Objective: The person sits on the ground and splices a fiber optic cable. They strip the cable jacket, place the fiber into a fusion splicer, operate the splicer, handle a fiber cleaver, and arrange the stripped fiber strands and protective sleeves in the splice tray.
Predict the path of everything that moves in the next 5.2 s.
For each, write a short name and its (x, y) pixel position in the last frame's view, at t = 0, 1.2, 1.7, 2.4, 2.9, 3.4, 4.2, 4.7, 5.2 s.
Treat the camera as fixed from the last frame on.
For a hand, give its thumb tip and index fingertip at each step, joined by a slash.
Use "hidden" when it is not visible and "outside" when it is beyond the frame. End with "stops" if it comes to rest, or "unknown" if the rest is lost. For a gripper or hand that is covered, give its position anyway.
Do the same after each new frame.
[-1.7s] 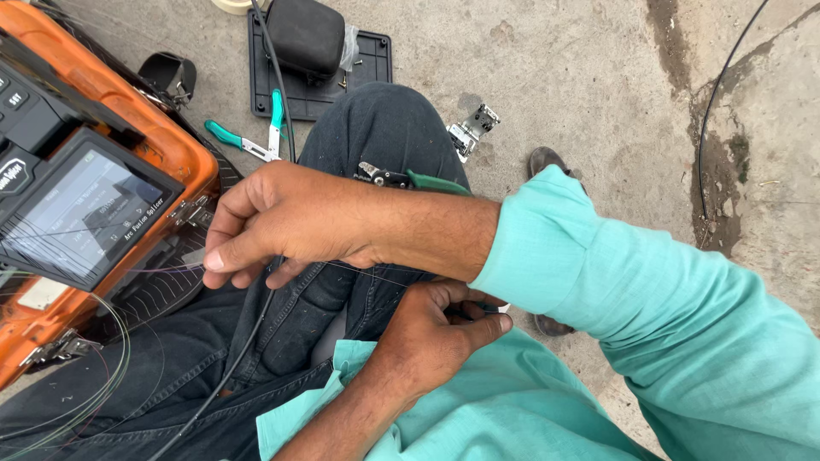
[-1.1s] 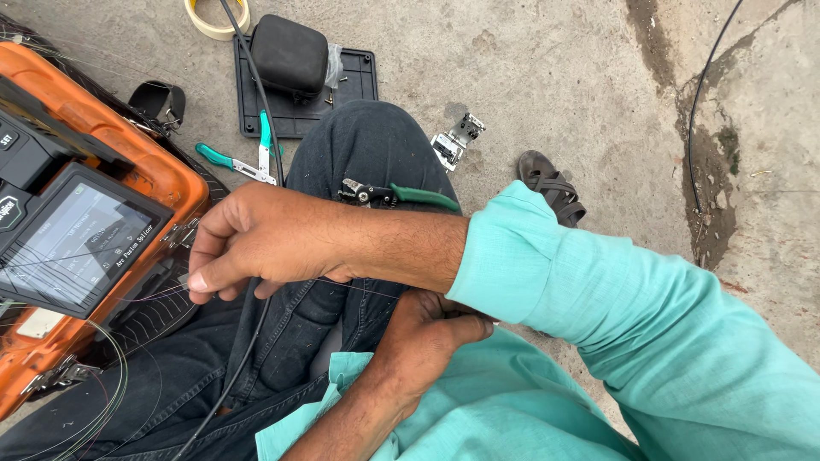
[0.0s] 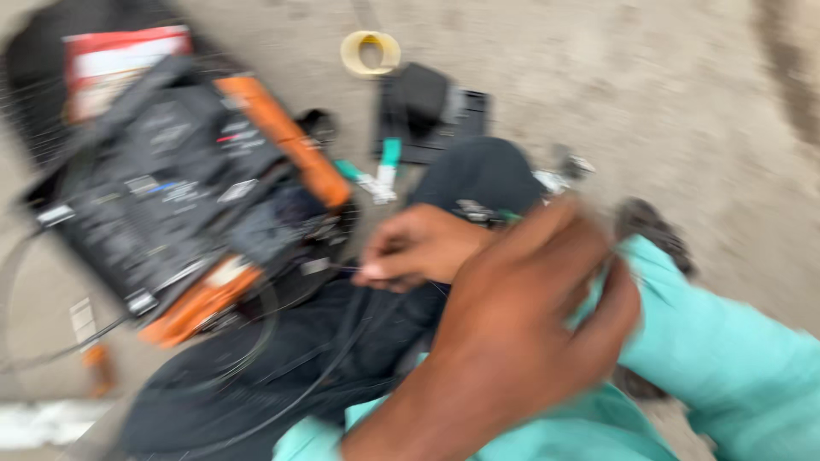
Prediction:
purple fiber strand: (356, 269) (405, 285) (358, 325) (317, 317) (349, 307) (343, 314) (332, 327) (472, 329) (440, 325)
clear splice protection sleeve: hidden (155, 290) (155, 290) (157, 285) (176, 278) (171, 309) (440, 387) hidden hidden
left hand: (617, 298)/(608, 273) (372, 337)/(374, 335) (421, 358)/(420, 356) (179, 301)/(160, 277) (192, 314)/(184, 286) (219, 328)/(207, 306) (476, 401)/(471, 394) (416, 394)/(413, 390) (399, 394)/(369, 310)
right hand: (371, 268)/(369, 268) (418, 285)/(417, 289) (458, 269)/(440, 235) (376, 323)/(341, 316) (408, 301)/(378, 298) (496, 261)/(464, 235) (429, 407)/(379, 359) (644, 360)/(619, 344) (476, 287)/(458, 289)

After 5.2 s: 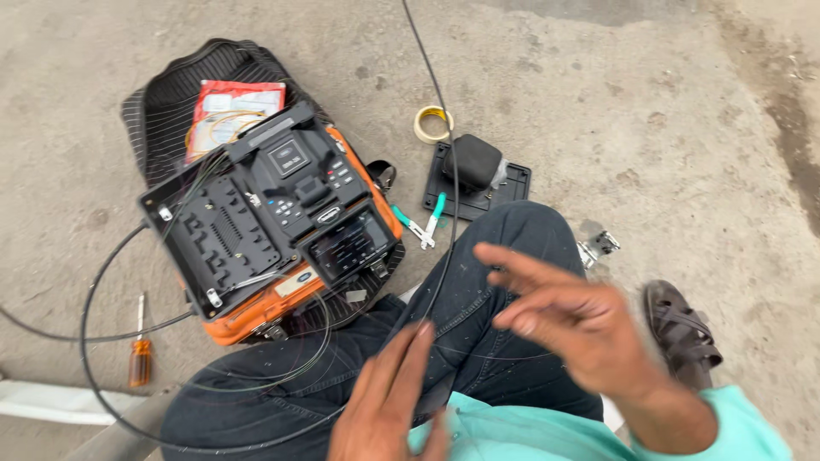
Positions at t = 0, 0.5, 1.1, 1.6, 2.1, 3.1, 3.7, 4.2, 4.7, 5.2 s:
green-handled fiber stripper: (529, 290) (529, 290) (529, 290) (529, 290) (529, 290) (523, 310) (521, 308) (525, 309) (534, 311) (580, 291)
purple fiber strand: (480, 356) (465, 358) (495, 285) (511, 356) (502, 294) (489, 314) (481, 314) (482, 309) (493, 328) (508, 340)
left hand: (434, 417)/(421, 331) (437, 358)/(439, 361) (502, 289)/(498, 285) (378, 399)/(355, 339) (508, 305)/(512, 299) (479, 316)/(473, 314) (472, 323)/(465, 327) (471, 319)/(467, 322) (489, 338)/(476, 349) (494, 346)/(485, 354)
right hand: (523, 319)/(508, 319) (533, 283)/(515, 279) (509, 269)/(492, 268) (540, 264)/(522, 262) (530, 287)/(511, 287) (513, 335)/(487, 309) (512, 340)/(486, 306) (496, 330)/(496, 319) (496, 325)/(509, 312) (533, 334)/(554, 294)

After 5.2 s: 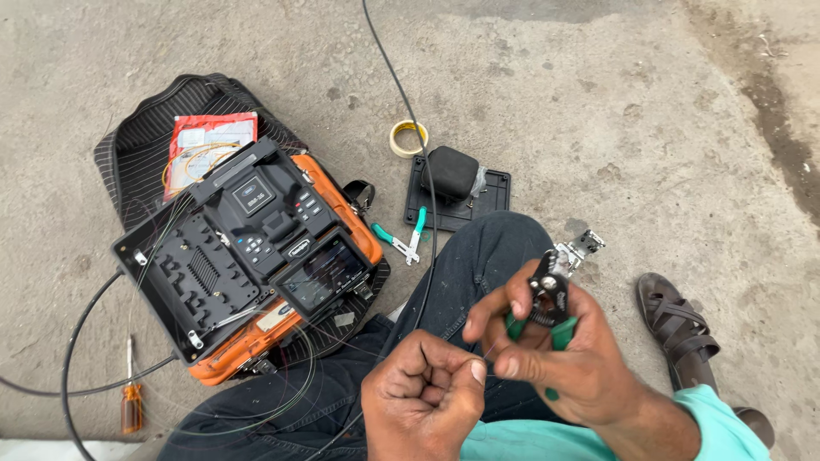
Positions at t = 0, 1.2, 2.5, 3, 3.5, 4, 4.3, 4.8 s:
green-handled fiber stripper: (547, 311) (546, 293) stops
silver fiber cleaver: (575, 251) (570, 254) (472, 322) (480, 333) (477, 326) (458, 314) (448, 303) (438, 294)
purple fiber strand: (487, 361) (455, 369) (456, 358) (462, 364) (449, 363) (433, 342) (426, 338) hidden
left hand: (474, 369)/(465, 378) (439, 358)/(428, 352) (458, 380)/(453, 367) (461, 382)/(457, 368) (453, 396)/(444, 360) (434, 346)/(413, 321) (427, 341)/(439, 319) (424, 330)/(414, 278)
right hand: (505, 358)/(525, 313) (553, 266)/(594, 245) (498, 363)/(458, 285) (499, 376)/(465, 291) (488, 355)/(468, 300) (477, 357)/(450, 277) (459, 358)/(440, 272) (449, 340)/(431, 257)

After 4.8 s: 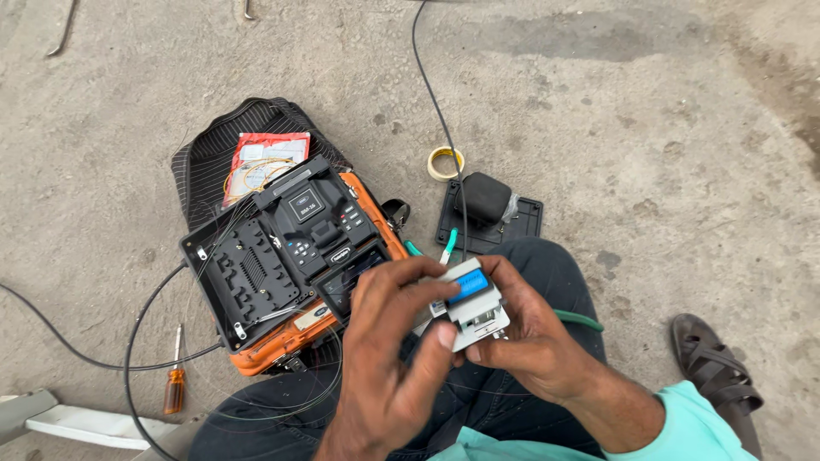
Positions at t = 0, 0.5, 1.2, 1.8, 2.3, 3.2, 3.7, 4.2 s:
green-handled fiber stripper: (571, 318) (571, 318) (571, 318) hidden hidden hidden hidden (406, 315)
silver fiber cleaver: (464, 302) (459, 303) (465, 335) (498, 291) (559, 232) hidden hidden (585, 230)
purple fiber strand: hidden hidden hidden (462, 332) hidden hidden hidden (264, 299)
left hand: (449, 330)/(443, 284) (464, 360)/(452, 306) (454, 306)/(431, 262) (460, 350)/(454, 336) (377, 301)/(377, 299) (261, 276)/(263, 274) (238, 290)/(242, 289) (248, 306)/(248, 300)
right hand: (471, 347)/(459, 271) (488, 362)/(456, 266) (455, 382)/(457, 277) (503, 315)/(479, 256) (545, 231)/(542, 187) (425, 205)/(420, 153) (359, 239)/(362, 221) (443, 331)/(429, 323)

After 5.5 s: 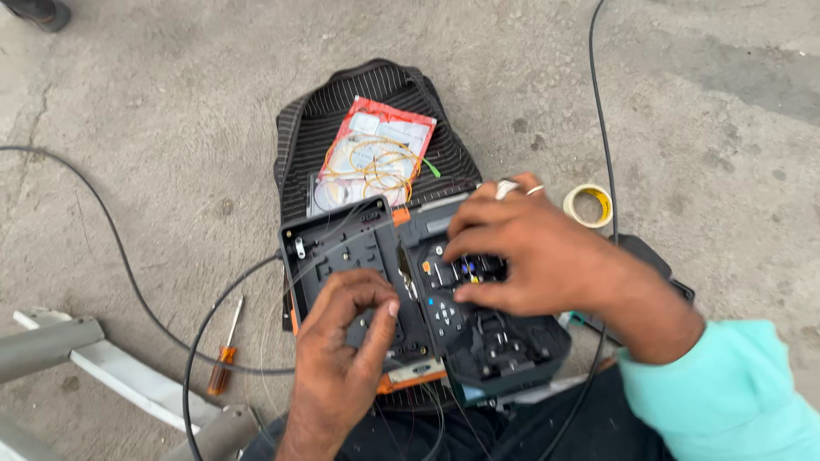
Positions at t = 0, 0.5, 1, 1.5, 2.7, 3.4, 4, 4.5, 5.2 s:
purple fiber strand: (401, 301) (425, 292) stops
left hand: (392, 307)/(389, 300) (414, 301)/(411, 289) stops
right hand: (469, 301)/(459, 266) (460, 262)/(450, 249) (460, 262)/(447, 250) (459, 263)/(446, 250) (459, 272)/(450, 259) (471, 283)/(462, 254) (462, 268)/(449, 254) (452, 289)/(447, 264) (453, 267)/(447, 254)

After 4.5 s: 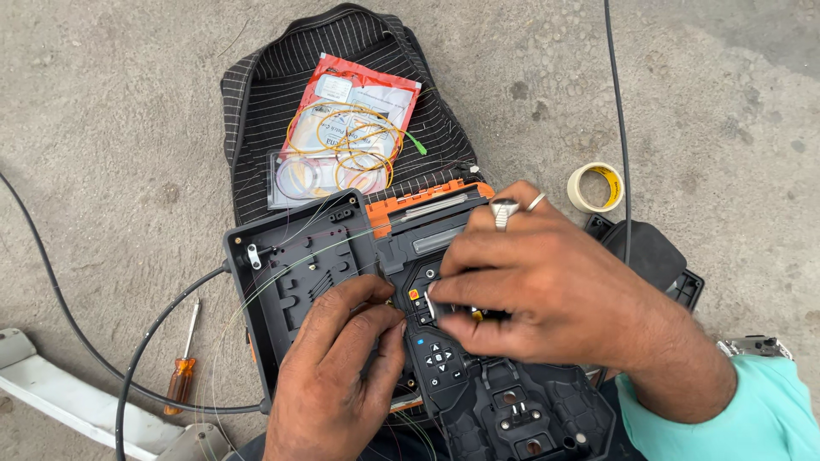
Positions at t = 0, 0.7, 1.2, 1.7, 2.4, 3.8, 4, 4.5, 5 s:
splicer heater lid: (437, 239) (437, 239) (437, 239) (437, 239) (444, 207) (450, 225) stops
green fiber strand with sleeve: (433, 206) (433, 206) (433, 206) (433, 206) hidden (445, 237) (445, 238) hidden hidden
black splice tray box: (314, 302) (314, 302) (314, 302) (314, 302) (314, 302) (314, 302) (314, 302) (314, 302) (327, 321)
left hand: (400, 334)/(396, 313) (402, 333)/(394, 316) (402, 336)/(395, 318) (393, 332)/(385, 313) (375, 262)/(356, 230) (365, 269)/(364, 273) (366, 267)/(367, 273) (352, 290)/(355, 244) (253, 242)/(244, 209)
right hand: (449, 329)/(442, 299) (450, 300)/(442, 284) (451, 304)/(445, 289) (508, 272)/(490, 241) (520, 219)/(508, 179) (532, 219)/(532, 220) (530, 220)/(529, 219) (555, 213)/(528, 192) (573, 173)/(555, 151)

